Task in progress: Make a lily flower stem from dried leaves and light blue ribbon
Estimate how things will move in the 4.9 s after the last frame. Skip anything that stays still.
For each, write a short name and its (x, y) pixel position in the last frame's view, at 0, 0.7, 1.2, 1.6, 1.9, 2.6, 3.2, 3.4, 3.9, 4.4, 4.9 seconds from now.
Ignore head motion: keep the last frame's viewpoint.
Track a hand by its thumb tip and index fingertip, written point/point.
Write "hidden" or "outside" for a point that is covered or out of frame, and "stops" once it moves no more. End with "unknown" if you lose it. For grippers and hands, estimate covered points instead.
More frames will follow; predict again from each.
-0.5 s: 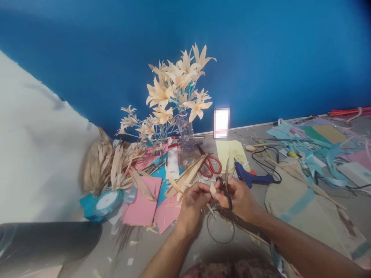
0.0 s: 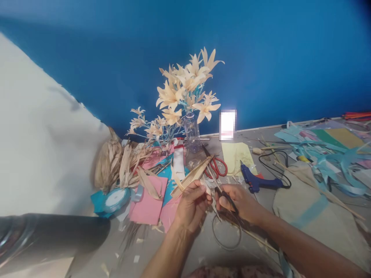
black-handled scissors: (220, 194) (213, 201) (214, 202) (214, 201) (220, 191) (240, 188) (221, 190) (226, 187) (249, 164) stops
small pale dried leaf piece: (206, 187) (194, 180) (194, 180) (194, 180) (201, 184) (222, 185) (203, 181) (209, 169) (212, 141) hidden hidden
left hand: (206, 188)/(203, 189) (195, 181)/(192, 186) (195, 182)/(192, 186) (195, 182)/(192, 186) (203, 186)/(199, 189) (218, 195)/(213, 196) (209, 186)/(206, 192) (213, 172)/(209, 178) (217, 145)/(215, 148) (212, 147)/(215, 149) (188, 154)/(190, 160)
right hand: (216, 201)/(219, 204) (215, 210)/(221, 219) (213, 213)/(223, 219) (211, 213)/(223, 218) (213, 203)/(218, 204) (226, 193)/(228, 187) (218, 198)/(221, 196) (220, 192)/(223, 189) (237, 168)/(239, 168) (234, 170)/(235, 171) (236, 172)/(238, 171)

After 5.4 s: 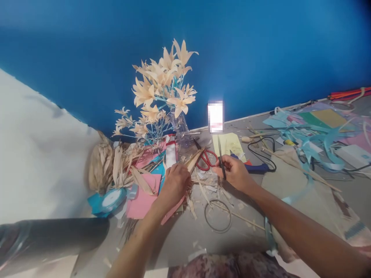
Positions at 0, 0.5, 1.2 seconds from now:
black-handled scissors: (222, 163) (216, 173) (214, 184)
left hand: (187, 179)/(191, 181) (199, 184)/(199, 183) (201, 188)/(202, 192)
right hand: (213, 169)/(217, 168) (210, 184)/(211, 179) (211, 188)/(213, 186)

